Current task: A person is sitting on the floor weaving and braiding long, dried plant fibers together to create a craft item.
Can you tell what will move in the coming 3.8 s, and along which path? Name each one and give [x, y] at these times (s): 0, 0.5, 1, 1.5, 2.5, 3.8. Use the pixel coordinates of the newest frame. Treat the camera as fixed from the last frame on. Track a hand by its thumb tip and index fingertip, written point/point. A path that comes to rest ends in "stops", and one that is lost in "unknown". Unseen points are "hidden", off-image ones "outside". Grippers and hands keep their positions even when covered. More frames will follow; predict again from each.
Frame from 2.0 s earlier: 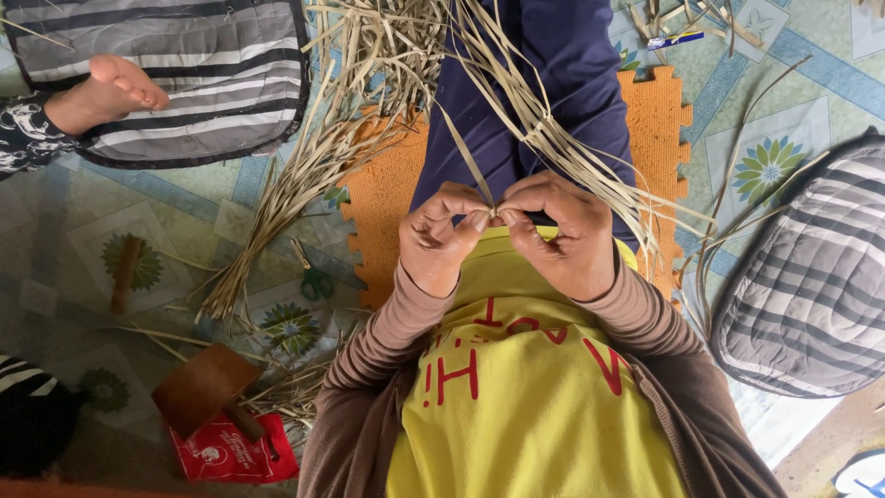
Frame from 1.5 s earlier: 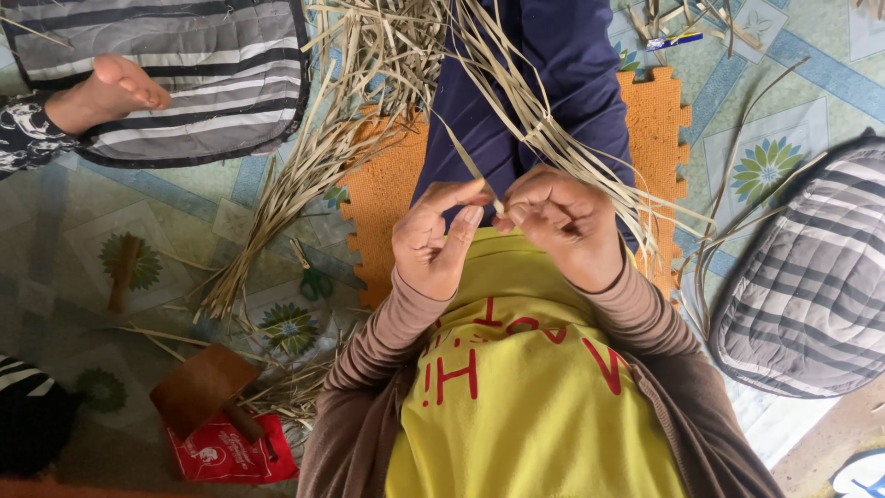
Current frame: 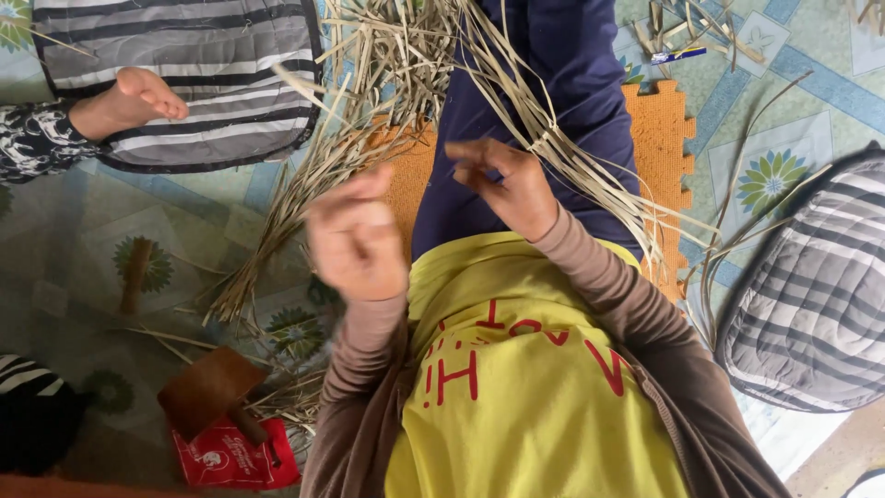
long tapered dried leaf strip: [315, 100] [383, 107] [406, 169] [403, 191] [399, 189] [519, 124]
left hand: [373, 207]/[374, 205] [483, 193]/[483, 185] [482, 186]/[481, 183] [484, 181]/[483, 178] [483, 185]/[481, 185] [373, 136]/[374, 139]
right hand: [467, 166]/[452, 152] [514, 185]/[507, 195] [557, 164]/[546, 176] [521, 180]/[521, 184] [538, 169]/[533, 180] [746, 114]/[738, 122]

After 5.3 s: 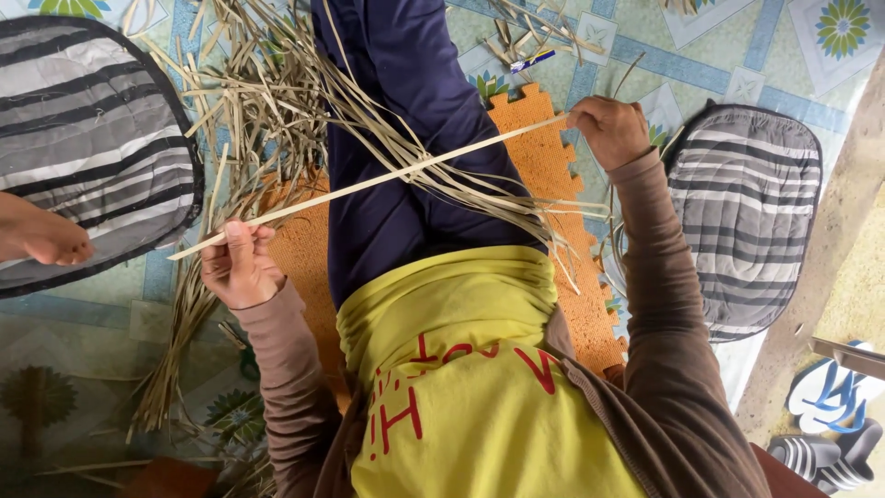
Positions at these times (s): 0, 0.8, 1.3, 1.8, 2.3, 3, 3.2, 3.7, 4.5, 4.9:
long tapered dried leaf strip: [380, 178] [394, 198] [411, 179] [360, 183] [379, 189] [406, 172] [409, 167] [413, 166] [418, 171] [424, 168]
left hand: [224, 227]/[227, 226] [409, 198]/[407, 185] [364, 194]/[360, 181] [292, 214]/[285, 203] [335, 199]/[332, 195] [408, 179]/[400, 171] [412, 170]/[406, 168] [415, 173]/[409, 175] [428, 170]/[423, 170] [431, 170]/[423, 170]
right hand: [577, 113]/[570, 117] [491, 179]/[487, 185] [538, 115]/[539, 110] [449, 151]/[435, 156] [427, 155]/[426, 157] [429, 144]/[437, 145] [435, 141]/[443, 141] [428, 150]/[433, 147] [433, 148]/[434, 151] [435, 146]/[438, 148]

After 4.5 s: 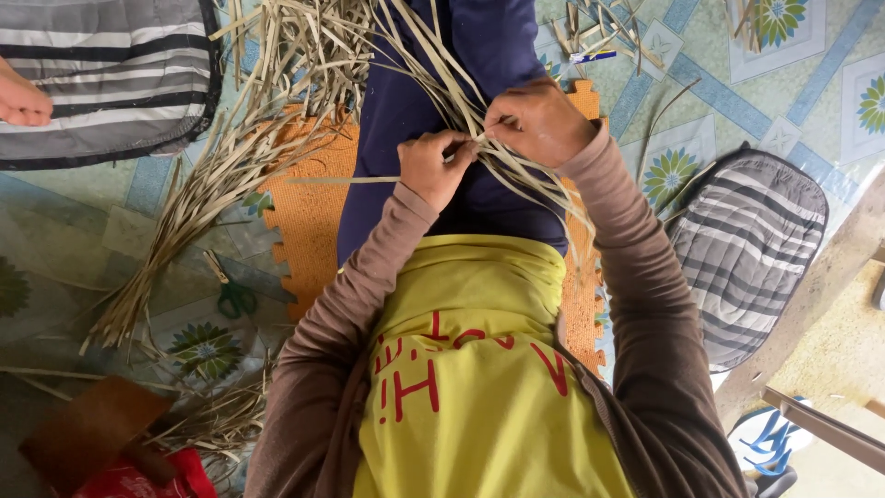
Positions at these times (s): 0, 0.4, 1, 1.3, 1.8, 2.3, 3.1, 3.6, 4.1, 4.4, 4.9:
long tapered dried leaf strip: [467, 144] [473, 143] [478, 144] [482, 143] [469, 153] [466, 155] [524, 227] [707, 202] [676, 205] [656, 147] [472, 253]
left hand: [474, 146]/[468, 145] [475, 146]/[467, 144] [470, 148]/[463, 148] [472, 148]/[464, 148] [463, 153]/[455, 150] [463, 161]/[454, 153] [499, 204]/[498, 207] [450, 168]/[449, 152] [482, 218]/[492, 213] [512, 260]/[526, 255] [469, 255]/[467, 254]
right hand: [493, 125]/[494, 128] [496, 123]/[499, 126] [636, 41]/[638, 45] [693, 7]/[690, 10] [589, 93]/[588, 97] [621, 66]/[620, 80] [556, 239]/[561, 231] [703, 247]/[698, 248] [649, 248]/[647, 248] [664, 196]/[664, 197] [486, 241]/[489, 237]

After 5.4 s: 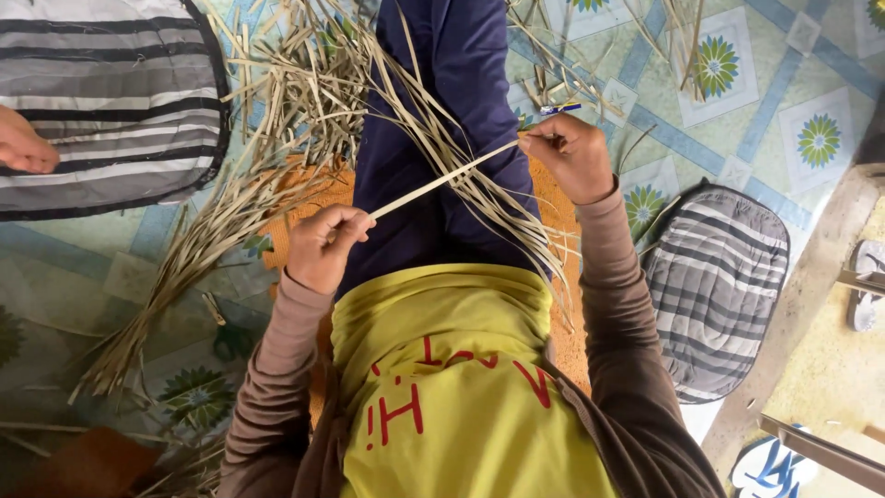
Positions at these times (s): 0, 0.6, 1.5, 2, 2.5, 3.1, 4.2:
long tapered dried leaf strip: [445, 178] [454, 173] [447, 183] [452, 181] [448, 182] [463, 174] [444, 176]
left hand: [367, 218]/[371, 227] [364, 211]/[369, 218] [438, 193]/[434, 190] [444, 188]/[442, 188] [446, 187]/[440, 189] [446, 190]/[439, 191] [444, 179]/[441, 182]
right hand: [523, 138]/[527, 140] [550, 124]/[541, 143] [464, 175]/[465, 169] [471, 170]/[466, 168] [482, 154]/[483, 155] [604, 61]/[596, 72] [438, 172]/[441, 151]

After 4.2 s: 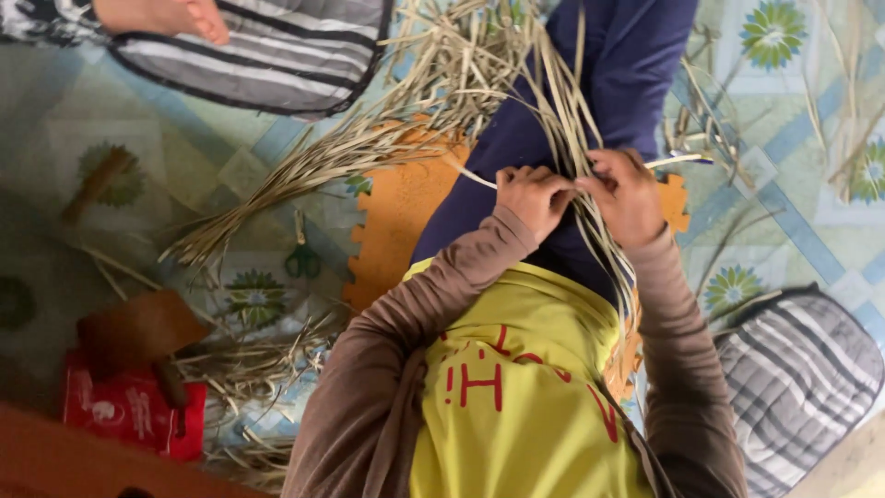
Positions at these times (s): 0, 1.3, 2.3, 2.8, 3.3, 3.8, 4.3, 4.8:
long narrow dried leaf strip: hidden hidden hidden hidden [398, 156] [354, 159] stops
left hand: [572, 187]/[568, 189] [324, 147]/[331, 146] [341, 159]/[343, 148] [417, 171]/[416, 176] [413, 153]/[408, 164] [369, 154]/[379, 155] [369, 154]/[376, 154] [385, 144]/[382, 154]
right hand: [573, 179]/[587, 159] [412, 186]/[420, 200] [474, 87]/[517, 40] [445, 135]/[441, 128] [443, 139]/[450, 139] [413, 107]/[411, 101] [420, 111]/[407, 106] [412, 139]/[407, 135]

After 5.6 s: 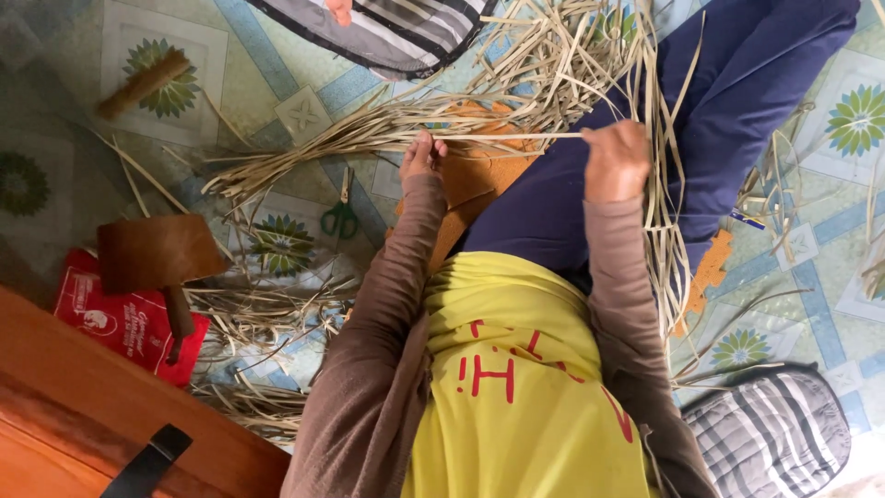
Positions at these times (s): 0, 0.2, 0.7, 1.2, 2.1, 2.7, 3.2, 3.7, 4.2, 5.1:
partly woven bunch of dried strips: [661, 227] [661, 227] [661, 227] [661, 227] [661, 227] [661, 227] [661, 227] [661, 227] [661, 227] [646, 217]
long narrow dried leaf strip: [442, 138] [480, 140] [609, 161] [646, 178] [693, 207] [732, 198] [675, 211] [624, 213] [628, 214] [638, 213]
left hand: [424, 129]/[420, 134] [422, 129]/[419, 132] [439, 130]/[439, 128] [624, 175]/[624, 167] [609, 173]/[606, 172] [655, 169]/[662, 165] [698, 196]/[676, 203] [483, 171]/[484, 176] [611, 213]/[611, 205] [624, 217]/[618, 214]
right hand: [589, 120]/[581, 134] [658, 143]/[648, 154] [787, 201]/[792, 210] [657, 185]/[661, 174] [792, 239]/[777, 245] [835, 235]/[838, 228] [671, 206]/[665, 213] [666, 215]/[668, 217] [665, 212]/[673, 219] [671, 210]/[673, 215]

